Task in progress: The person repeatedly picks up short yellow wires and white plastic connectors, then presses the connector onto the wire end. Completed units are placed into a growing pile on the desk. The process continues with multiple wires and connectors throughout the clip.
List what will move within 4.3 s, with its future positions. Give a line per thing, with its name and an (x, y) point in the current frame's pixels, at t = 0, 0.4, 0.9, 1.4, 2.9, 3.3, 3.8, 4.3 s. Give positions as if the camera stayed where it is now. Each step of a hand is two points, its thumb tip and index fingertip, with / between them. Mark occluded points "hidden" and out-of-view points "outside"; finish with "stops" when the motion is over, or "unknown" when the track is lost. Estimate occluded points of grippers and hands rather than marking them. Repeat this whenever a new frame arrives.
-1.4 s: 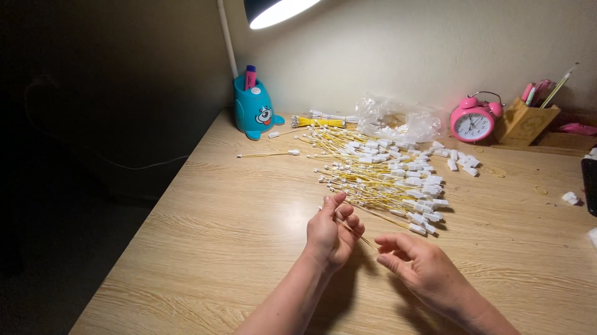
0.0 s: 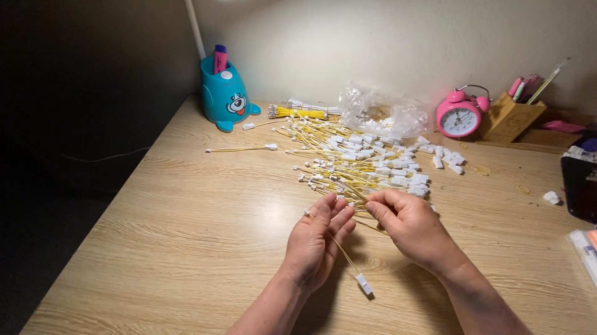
bunch of yellow wires with white connectors: (340, 249) (344, 238) (337, 233) (333, 234) (335, 237) (334, 244) (324, 247) (321, 244)
left hand: (327, 204)/(334, 196) (326, 205)/(335, 199) (309, 201)/(318, 194) (303, 202)/(314, 196) (328, 206)/(332, 198) (320, 207)/(336, 208) (308, 210)/(319, 212) (305, 208)/(319, 209)
right hand: (368, 205)/(363, 210) (348, 223)/(350, 232) (349, 226)/(356, 239) (344, 233)/(351, 248) (334, 239)/(343, 259) (334, 254)/(348, 266) (378, 213)/(377, 205) (382, 210)/(389, 211)

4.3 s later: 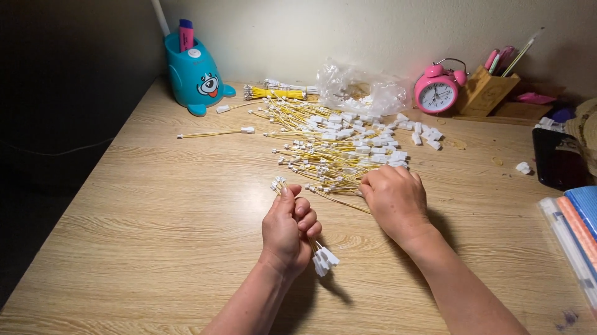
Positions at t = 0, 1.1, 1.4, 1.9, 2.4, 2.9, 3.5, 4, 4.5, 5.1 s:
bunch of yellow wires with white connectors: (301, 224) (313, 224) (305, 224) (306, 227) (306, 227) (313, 226) (321, 222) (307, 223) (305, 224) (314, 220)
left hand: (283, 189)/(297, 189) (296, 193)/(305, 192) (280, 189)/(291, 189) (283, 191)/(297, 189) (282, 190)/(296, 188) (297, 189)/(310, 182) (304, 192)/(314, 188) (287, 188)/(295, 187) (283, 190)/(294, 187) (291, 189)/(306, 179)
right hand: (362, 188)/(368, 188) (319, 222)/(328, 225) (359, 185)/(357, 185) (371, 191)/(375, 190) (373, 189)/(378, 192) (380, 177)/(379, 180) (326, 210)/(327, 212) (366, 203)/(369, 204) (360, 212)/(372, 219) (329, 222)/(337, 229)

